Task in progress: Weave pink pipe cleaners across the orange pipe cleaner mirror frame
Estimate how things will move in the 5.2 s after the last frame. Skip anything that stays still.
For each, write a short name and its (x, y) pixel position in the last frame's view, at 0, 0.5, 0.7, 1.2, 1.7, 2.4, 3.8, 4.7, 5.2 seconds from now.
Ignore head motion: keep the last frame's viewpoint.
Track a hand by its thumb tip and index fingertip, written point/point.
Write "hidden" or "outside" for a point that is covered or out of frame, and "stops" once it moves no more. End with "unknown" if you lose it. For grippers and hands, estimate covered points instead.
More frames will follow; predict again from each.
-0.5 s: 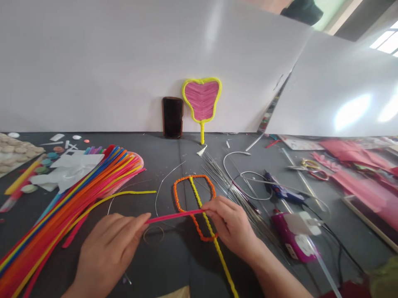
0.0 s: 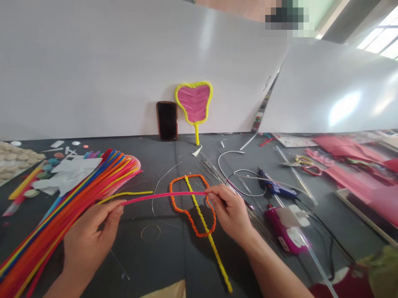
orange pipe cleaner mirror frame with yellow handle: (196, 204) (196, 204) (196, 204) (196, 204) (196, 204) (197, 206) (190, 244) (184, 242) (183, 244)
pink pipe cleaner: (155, 196) (155, 193) (157, 192) (154, 194) (160, 194) (212, 185) (208, 201) (203, 200) (204, 201)
left hand: (122, 209)/(124, 204) (123, 209)/(126, 204) (125, 209)/(124, 206) (119, 200)/(118, 196) (129, 205)/(127, 200) (174, 187)/(172, 183) (174, 203)/(173, 198) (165, 202)/(169, 198) (168, 200)/(170, 200)
right hand: (210, 193)/(204, 195) (207, 195)/(201, 196) (207, 194)/(201, 195) (206, 195)/(198, 196) (210, 188)/(205, 189) (206, 190)/(199, 187) (191, 205)/(186, 203) (199, 200)/(194, 201) (199, 202)/(194, 205)

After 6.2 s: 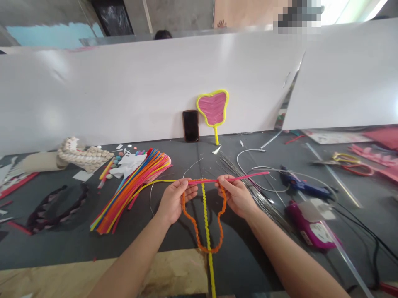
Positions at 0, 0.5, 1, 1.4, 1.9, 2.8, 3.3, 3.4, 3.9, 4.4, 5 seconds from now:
orange pipe cleaner mirror frame with yellow handle: (205, 213) (203, 212) (200, 214) (198, 213) (199, 213) (199, 214) (200, 216) (199, 217) (200, 217) (201, 214) (182, 201)
pink pipe cleaner: (226, 180) (228, 180) (230, 187) (220, 183) (216, 184) (212, 184) (209, 186) (209, 186) (208, 186) (206, 185) (180, 162)
left hand: (189, 181)/(189, 180) (194, 183)/(193, 184) (191, 181)/(193, 182) (182, 176)/(189, 180) (193, 183)/(192, 180) (190, 181)/(186, 182) (196, 187)/(191, 183) (195, 186)/(192, 184) (195, 185)/(191, 184) (194, 183)/(191, 184) (166, 170)/(162, 171)
right hand: (221, 177)/(220, 181) (220, 179)/(220, 182) (211, 186)/(211, 188) (218, 180)/(220, 185) (216, 182)/(217, 184) (216, 181)/(218, 185) (214, 183)/(216, 188) (214, 183)/(216, 188) (213, 181)/(215, 187) (213, 181)/(216, 185) (218, 183)/(218, 182)

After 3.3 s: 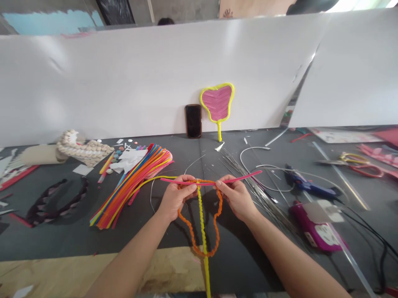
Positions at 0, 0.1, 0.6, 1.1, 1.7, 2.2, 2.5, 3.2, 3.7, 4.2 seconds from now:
orange pipe cleaner mirror frame with yellow handle: (201, 215) (201, 216) (202, 216) (202, 214) (182, 197) (159, 249) (204, 260) (210, 256) (210, 252) (210, 242)
pink pipe cleaner: (211, 184) (211, 184) (210, 184) (207, 183) (180, 157) (170, 190) (209, 204) (221, 200) (207, 209) (206, 208)
left hand: (198, 185)/(192, 180) (196, 184)/(193, 181) (196, 183)/(192, 181) (196, 180)/(192, 181) (167, 166)/(163, 167) (143, 206)/(138, 207) (195, 212)/(191, 212) (202, 234)/(207, 228) (199, 229)/(209, 220) (198, 221)/(204, 212)
right hand: (216, 181)/(218, 185) (216, 181)/(218, 185) (216, 179)/(218, 184) (216, 179)/(218, 183) (220, 181)/(220, 179) (187, 217)/(180, 207) (249, 170)/(240, 163) (224, 201)/(222, 202) (214, 208)/(215, 211) (214, 205)/(213, 209)

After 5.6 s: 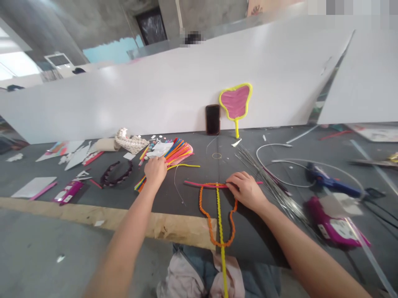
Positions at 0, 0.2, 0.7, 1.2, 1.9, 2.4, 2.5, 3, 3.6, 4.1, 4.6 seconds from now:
pink pipe cleaner: hidden (167, 153) (153, 144) (171, 159) (203, 153) (223, 188) (223, 188) (223, 185) stops
pink pipe cleaner: hidden (167, 157) (157, 150) (164, 166) (169, 173) (179, 169) stops
left hand: (166, 163)/(166, 163) (163, 161)/(164, 162) (153, 149)/(155, 148) (171, 160)/(172, 160) (167, 166)/(167, 160) (216, 189)/(217, 187) (215, 188)/(217, 188) (210, 184)/(212, 186) (211, 183)/(214, 181) stops
right hand: (228, 183)/(226, 184) (229, 183)/(227, 185) (232, 180)/(228, 180) (191, 174)/(186, 170) (222, 160)/(216, 159) (224, 188)/(225, 190) (224, 188)/(224, 188) (227, 185)/(226, 186) (227, 183)/(224, 183) stops

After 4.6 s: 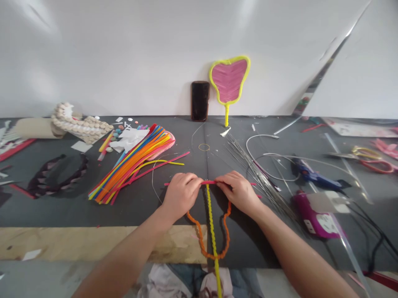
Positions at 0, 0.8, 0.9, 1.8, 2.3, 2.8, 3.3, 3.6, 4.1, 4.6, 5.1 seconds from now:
orange pipe cleaner mirror frame with yellow handle: (211, 218) (211, 218) (211, 218) (211, 218) (211, 218) (206, 213) (204, 217) (193, 210) (136, 244) (201, 200) (203, 203)
pink pipe cleaner: (210, 182) (212, 181) (212, 181) (211, 183) (211, 181) (210, 178) (203, 177) (183, 161) (110, 165) (188, 161) (205, 170)
pink pipe cleaner: (212, 184) (214, 184) (213, 183) (213, 186) (216, 184) (223, 184) (219, 183) (193, 179) (86, 185) (202, 162) (217, 174)
left hand: (200, 184)/(204, 182) (199, 187)/(206, 181) (203, 191)/(212, 184) (201, 186)/(203, 180) (204, 184)/(207, 181) (210, 181)/(211, 179) (207, 185)/(201, 184) (188, 183)/(181, 178) (135, 154)/(142, 173) (192, 172)/(184, 170) (201, 173)/(202, 173)
right hand: (218, 182)/(214, 184) (219, 182)/(215, 182) (219, 182)/(215, 182) (217, 183)/(214, 184) (228, 175)/(222, 173) (243, 170)/(236, 170) (253, 164)/(245, 165) (257, 162)/(248, 163) (248, 168)/(240, 169) (248, 167)/(241, 168) (252, 164)/(245, 163)

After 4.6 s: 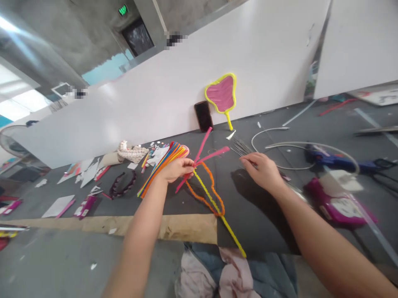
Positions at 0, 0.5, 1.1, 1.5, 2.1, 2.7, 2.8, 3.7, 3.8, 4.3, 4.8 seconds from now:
orange pipe cleaner mirror frame with yellow handle: (205, 190) (214, 196) stops
pink pipe cleaner: (195, 162) (215, 170) (213, 171) (209, 174) (211, 172) (211, 172) (209, 173) (212, 173) stops
pink pipe cleaner: (201, 161) (220, 170) (213, 171) (209, 173) (211, 172) (211, 172) (210, 173) (212, 174) stops
pink pipe cleaner: (179, 171) (179, 171) (179, 171) (179, 171) (179, 171) (170, 170) (169, 167) (172, 164) stops
left hand: (197, 169)/(193, 169) (210, 172)/(212, 172) (199, 178)/(201, 177) (200, 180)/(202, 178) (187, 173)/(194, 168) (178, 169)/(182, 167) (183, 169)/(186, 167) (192, 177)/(199, 173) (197, 179)/(204, 175) (202, 182)/(207, 176) (203, 183)/(208, 176)
right hand: (244, 160)/(240, 162) (248, 157)/(243, 157) (232, 170)/(227, 167) (213, 160)/(212, 155) (222, 148)/(224, 147) (240, 160)/(231, 156) (227, 167)/(219, 163) (227, 172)/(224, 173) (227, 172)/(224, 172) (226, 169)/(225, 171) (221, 173)/(220, 173)

